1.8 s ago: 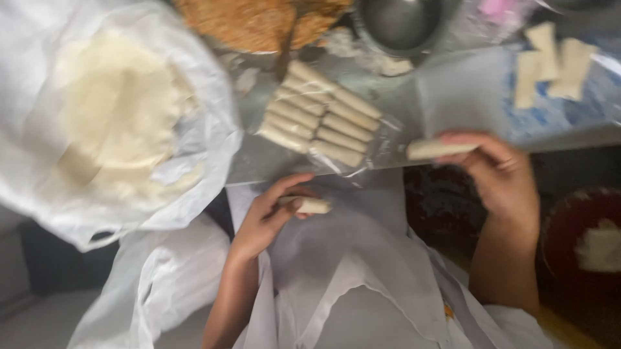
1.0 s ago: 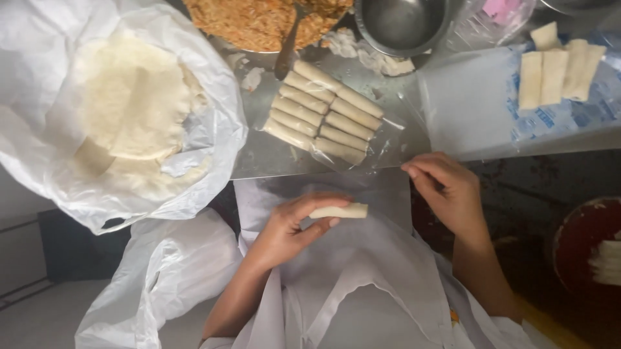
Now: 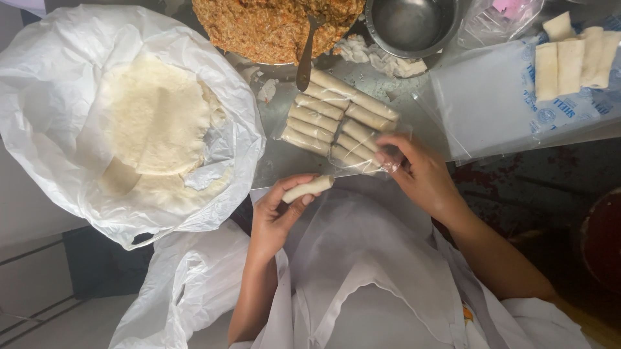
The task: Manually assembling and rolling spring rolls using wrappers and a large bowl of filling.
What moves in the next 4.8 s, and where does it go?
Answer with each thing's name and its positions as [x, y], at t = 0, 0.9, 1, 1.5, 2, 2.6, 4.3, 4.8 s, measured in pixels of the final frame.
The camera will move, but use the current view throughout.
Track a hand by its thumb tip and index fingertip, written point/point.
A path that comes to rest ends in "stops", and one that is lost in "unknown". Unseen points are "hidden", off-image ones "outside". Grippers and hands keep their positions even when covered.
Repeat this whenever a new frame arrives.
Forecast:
clear plastic bag of spring rolls: [342, 122] [346, 124] [346, 124] [347, 125] [343, 122] [394, 149] hidden hidden
spring roll: [308, 188] [399, 204] [406, 205] [388, 140] [366, 129] hidden hidden hidden
left hand: [310, 197]/[311, 176] [389, 207]/[403, 193] [394, 207]/[406, 190] [329, 190]/[332, 170] [292, 183]/[290, 165] [280, 167]/[283, 154] [300, 148]/[304, 132] [295, 146]/[300, 129]
right hand: [376, 159]/[375, 139] [406, 215]/[402, 186] [418, 212]/[415, 189] [403, 153]/[409, 133] [394, 143]/[388, 131] [449, 162]/[418, 170] outside unknown

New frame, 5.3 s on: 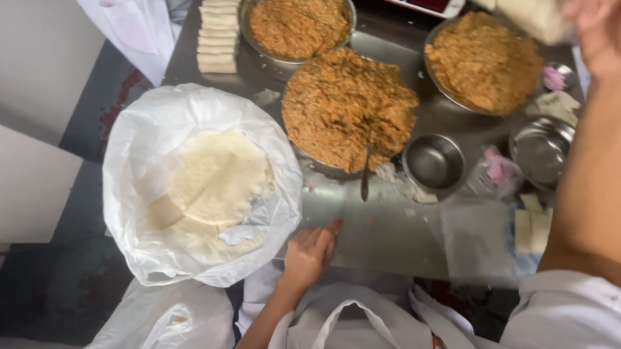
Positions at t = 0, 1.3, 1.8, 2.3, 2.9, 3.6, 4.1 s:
clear plastic bag of spring rolls: [529, 15] [376, 249] [375, 246] stops
left hand: [331, 231]/[339, 224] [356, 245]/[353, 219] [356, 243]/[354, 218] [346, 234]/[346, 211] [344, 232]/[341, 210] [345, 232]/[345, 213] [347, 232]/[346, 213]
right hand: [595, 20]/[590, 15] [426, 264]/[418, 243] [421, 262]/[416, 239] [424, 282]/[415, 260] [431, 268]/[413, 258] [424, 277]/[406, 257] [425, 277]/[411, 260]

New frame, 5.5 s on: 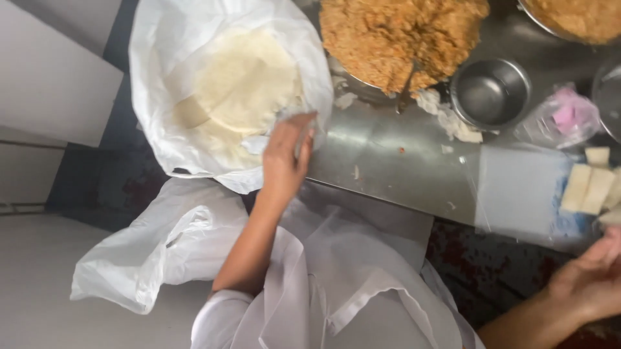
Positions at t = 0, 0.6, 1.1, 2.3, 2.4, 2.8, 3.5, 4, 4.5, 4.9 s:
thin spring roll wrapper: [247, 78] [222, 80] [380, 147] [376, 148] [371, 147] [370, 156] [358, 175] [377, 183] [411, 167] [376, 174]
thin spring roll wrapper: hidden hidden hidden hidden hidden hidden hidden hidden [345, 168] [360, 190]
left hand: [312, 133]/[314, 115] [199, 62]/[212, 66] [338, 147]/[343, 140] [353, 172]/[353, 167] [355, 174]/[355, 169] [357, 169]/[348, 155] [333, 169]/[342, 142] [342, 153]/[356, 144] [318, 142]/[330, 135] [357, 165]/[375, 157]

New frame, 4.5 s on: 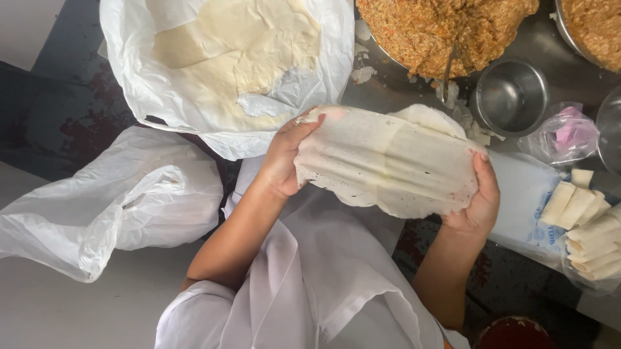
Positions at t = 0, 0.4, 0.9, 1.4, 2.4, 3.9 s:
thin spring roll wrapper: [422, 167] [382, 168] [378, 165] [423, 142] [410, 171] [380, 142]
thin spring roll wrapper: [340, 153] [351, 179] [364, 143] [337, 131] [279, 41] [260, 37]
metal fork: [447, 73] [447, 73] [447, 73] [447, 73] [447, 73] [528, 9]
left hand: [320, 120]/[332, 114] [365, 155]/[385, 149] [357, 144]/[362, 124] [323, 106]/[336, 93] [323, 57]/outside [345, 167]/[363, 165]
right hand: [475, 146]/[465, 143] [387, 150]/[398, 113] [385, 149]/[387, 129] [466, 127]/[466, 121] [434, 141]/[419, 135] outside

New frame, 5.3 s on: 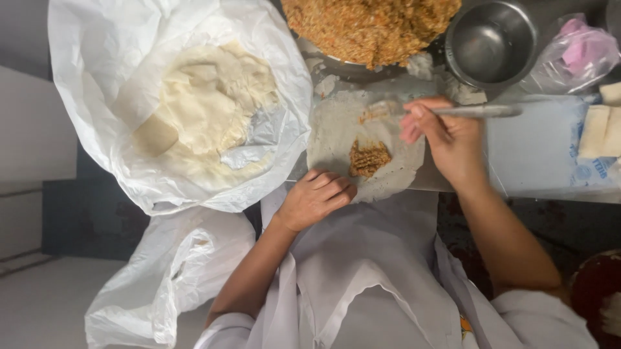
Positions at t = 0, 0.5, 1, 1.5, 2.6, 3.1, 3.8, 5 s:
thin spring roll wrapper: [367, 145] [381, 126] [371, 125] [349, 130] [368, 127] [361, 132] [363, 118] [370, 97]
metal fork: [451, 111] [417, 49] [409, 61] stops
left hand: [353, 192]/[352, 190] [356, 124]/[352, 120] [359, 157]/[364, 150] [331, 161]/[335, 153] [361, 158]/[372, 147] [371, 159]/[370, 146] [361, 150]/[359, 145] [359, 111]/[367, 92]
right hand: [420, 106]/[410, 105] [430, 70]/[420, 71] [391, 156]/[387, 154] [379, 153]/[361, 139] [382, 147]/[356, 103] [351, 116]/[334, 84] [372, 146]/[363, 136] [365, 107]/[367, 100]

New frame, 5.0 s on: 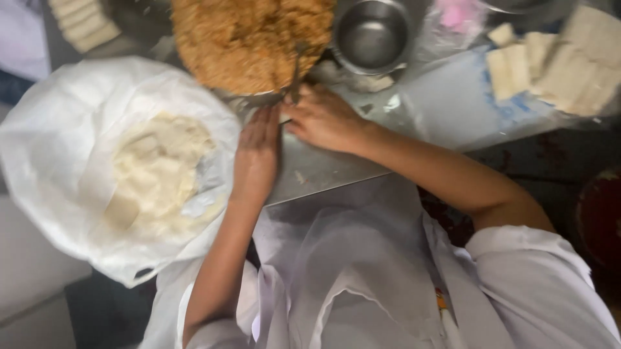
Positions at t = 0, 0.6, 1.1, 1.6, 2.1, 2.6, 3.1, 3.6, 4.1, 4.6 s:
clear plastic bag of spring rolls: [580, 64] [580, 64] [540, 114] [501, 161] [283, 159] [288, 158] stops
thin spring roll wrapper: [286, 112] [315, 177] [291, 177] [254, 191] [241, 187] [244, 179] stops
left hand: [280, 128]/[280, 109] [306, 182]/[322, 178] [299, 186]/[303, 165] [264, 195]/[260, 182] [251, 186]/[240, 175] [252, 175]/[241, 167] stops
right hand: [288, 122]/[288, 115] [564, 121]/[537, 111] unknown

